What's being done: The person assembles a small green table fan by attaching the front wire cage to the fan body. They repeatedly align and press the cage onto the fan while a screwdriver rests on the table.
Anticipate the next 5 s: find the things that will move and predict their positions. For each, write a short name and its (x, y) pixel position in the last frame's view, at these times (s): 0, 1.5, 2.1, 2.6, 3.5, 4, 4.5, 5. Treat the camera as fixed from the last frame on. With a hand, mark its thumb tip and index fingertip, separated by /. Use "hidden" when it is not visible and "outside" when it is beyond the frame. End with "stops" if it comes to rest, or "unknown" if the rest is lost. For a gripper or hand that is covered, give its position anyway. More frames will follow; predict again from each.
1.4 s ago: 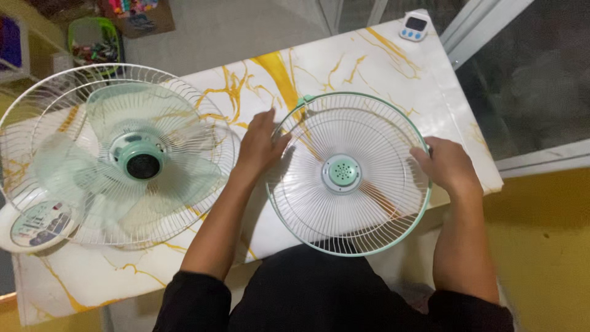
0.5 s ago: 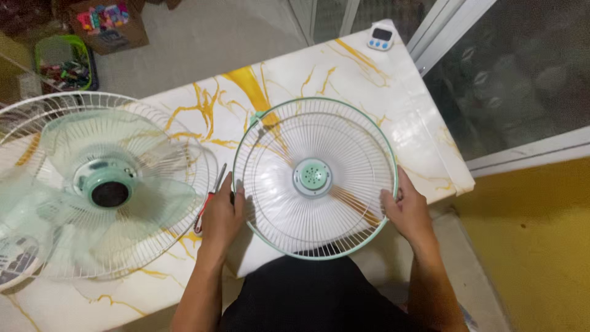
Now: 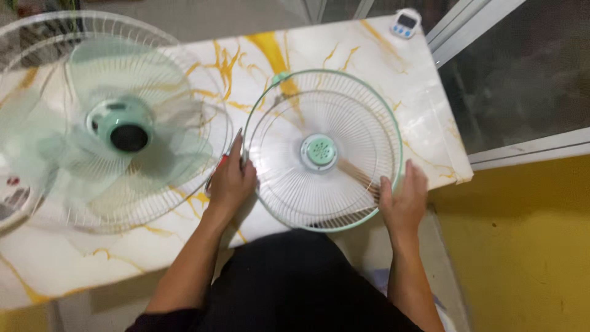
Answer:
round wire fan cage with green rim: (320, 151) (307, 145) (320, 152) (330, 154) (348, 167) (328, 161) (320, 167) (315, 167)
left hand: (251, 165)/(237, 135) (244, 160)/(228, 128) (250, 162)/(239, 131) (270, 119)/(265, 104) (277, 163)/(271, 155) (264, 184)/(250, 156) (258, 194)/(246, 165) (278, 226)/(278, 223)
right hand: (385, 179)/(403, 163) (375, 183)/(380, 176) (396, 150)/(402, 143) (345, 81)/(344, 76) (408, 125)/(407, 116) (400, 167)/(403, 155) (367, 210)/(392, 194) (310, 240)/(309, 233)

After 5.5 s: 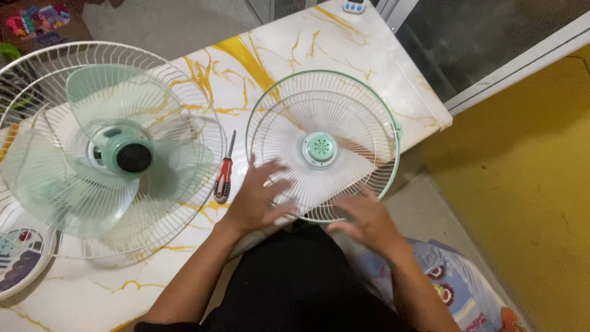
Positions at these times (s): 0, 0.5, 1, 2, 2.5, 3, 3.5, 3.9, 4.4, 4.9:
round wire fan cage with green rim: (320, 148) (323, 140) (331, 136) (328, 137) (326, 135) (328, 133) (324, 127) (323, 121) (319, 130) (319, 134)
left hand: (292, 204)/(289, 182) (258, 162)/(242, 134) (267, 157)/(250, 126) (267, 161)/(249, 132) (271, 168)/(246, 144) (284, 176)/(255, 155) (290, 194)/(284, 183) (292, 184)/(294, 180) (298, 205)/(295, 197) (250, 128)/(243, 105)
right hand: (333, 221)/(337, 203) (380, 88)/(380, 83) (319, 64)/(316, 60) (318, 67)/(317, 65) (352, 73)/(352, 68) (378, 88)/(376, 74) (376, 201)/(371, 176) (368, 188)/(361, 170) (341, 203)/(339, 196) (385, 162)/(392, 148)

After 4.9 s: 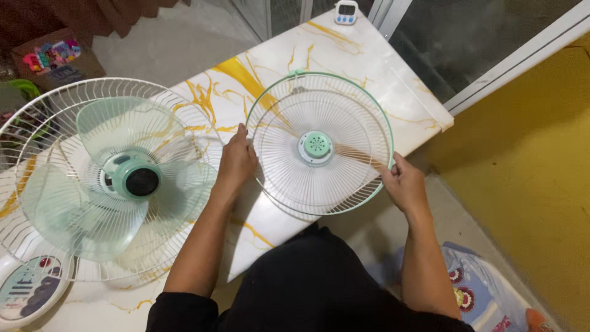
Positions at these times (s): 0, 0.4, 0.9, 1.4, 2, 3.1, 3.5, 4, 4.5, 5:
round wire fan cage with green rim: (316, 146) (320, 150) (323, 146) (323, 143) (322, 141) (316, 140) (313, 135) (309, 143) (306, 152) (311, 151)
left hand: (249, 143)/(242, 122) (258, 124)/(256, 120) (290, 90)/(282, 76) (298, 83)/(296, 78) (271, 97)/(272, 94) (270, 178)/(240, 158) (270, 173)/(251, 151) (294, 217)/(295, 208) (267, 211)/(267, 201) (290, 215)/(294, 213)
right hand: (382, 168)/(389, 154) (390, 138)/(388, 125) (382, 117)/(382, 108) (360, 88)/(363, 79) (349, 79)/(347, 77) (386, 145)/(385, 129) (367, 174)/(376, 152) (315, 224)/(313, 208) (331, 221)/(329, 213) (330, 222)/(327, 215)

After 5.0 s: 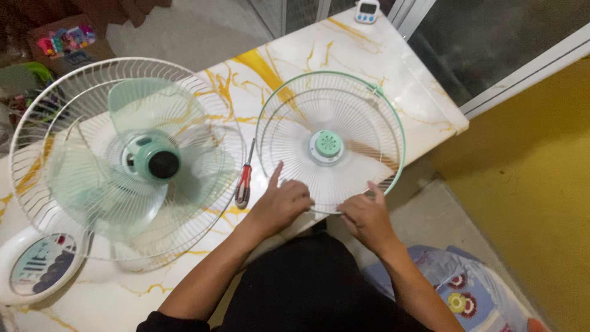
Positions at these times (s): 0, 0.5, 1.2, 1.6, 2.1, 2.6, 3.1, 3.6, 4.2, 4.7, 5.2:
round wire fan cage with green rim: (326, 145) (343, 140) (347, 133) (342, 137) (337, 133) (344, 137) stops
left hand: (302, 206)/(306, 205) (302, 176)/(283, 151) (284, 159)/(263, 141) (286, 164)/(262, 147) (279, 160)/(263, 140) (281, 106)/(280, 106) (278, 116)/(275, 122) (283, 144)/(267, 132) (303, 200)/(300, 188) (329, 178)/(327, 164) (329, 81)/(326, 60)
right hand: (341, 216)/(338, 208) (389, 196)/(388, 178) (400, 100)/(403, 80) (366, 77)/(367, 79) (331, 70)/(332, 70) (294, 88)/(288, 88) (340, 73)/(341, 73) (362, 78)/(362, 76) (398, 110)/(399, 106) (408, 121)/(414, 110) (389, 91)/(389, 91)

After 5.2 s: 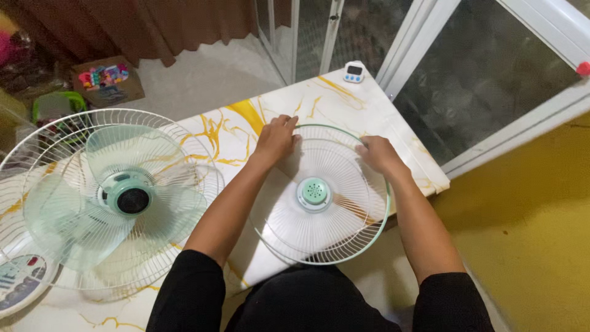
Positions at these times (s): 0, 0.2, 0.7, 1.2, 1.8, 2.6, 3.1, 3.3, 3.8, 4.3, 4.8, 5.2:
round wire fan cage with green rim: (314, 192) (317, 194) (311, 188) (312, 190) (302, 189) (285, 195) (292, 189) (297, 184) (298, 178) (301, 180) (300, 183) (294, 201)
left hand: (299, 136)/(297, 117) (291, 135)/(294, 131) (261, 143)/(258, 147) (257, 159)/(253, 148) (264, 218)/(262, 197) (256, 260)/(261, 260) (268, 253)/(274, 253) (264, 242)/(268, 242) (259, 237)/(266, 235) (275, 230)/(270, 212) (239, 203)/(226, 180) (228, 208)/(219, 186)
right hand: (358, 149)/(360, 148) (352, 140)/(354, 142) (372, 160)/(373, 160) (378, 204)/(385, 181) (326, 272)/(325, 249) (307, 268)/(301, 261) (304, 266)/(303, 256) (337, 248)/(335, 241) (340, 237)/(336, 223) (333, 234)/(341, 222) (363, 204)/(375, 185) (361, 184)/(364, 177)

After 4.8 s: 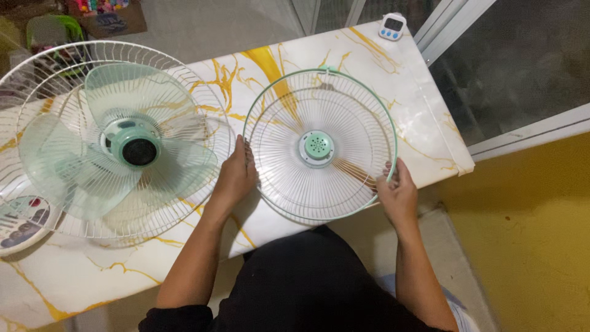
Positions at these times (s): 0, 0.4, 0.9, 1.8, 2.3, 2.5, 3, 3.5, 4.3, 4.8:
round wire fan cage with green rim: (317, 147) (308, 164) (311, 162) (320, 160) (319, 160) (318, 160) (316, 160) (317, 162) (314, 162) (308, 160)
left hand: (251, 160)/(239, 134) (240, 164)/(232, 140) (243, 166)/(233, 140) (275, 102)/(278, 97) (267, 104)/(269, 103) (283, 104)/(279, 99) (284, 101)/(283, 92) (272, 108)/(271, 103) (249, 181)/(235, 152) (256, 209)/(254, 187)
right hand: (380, 176)/(397, 157) (381, 154)/(385, 147) (359, 109)/(364, 111) (294, 96)/(283, 93) (309, 90)/(309, 90) (319, 91)/(318, 89) (367, 104)/(361, 104) (370, 112)/(372, 113) (390, 167)/(393, 149) (376, 192)/(393, 173)

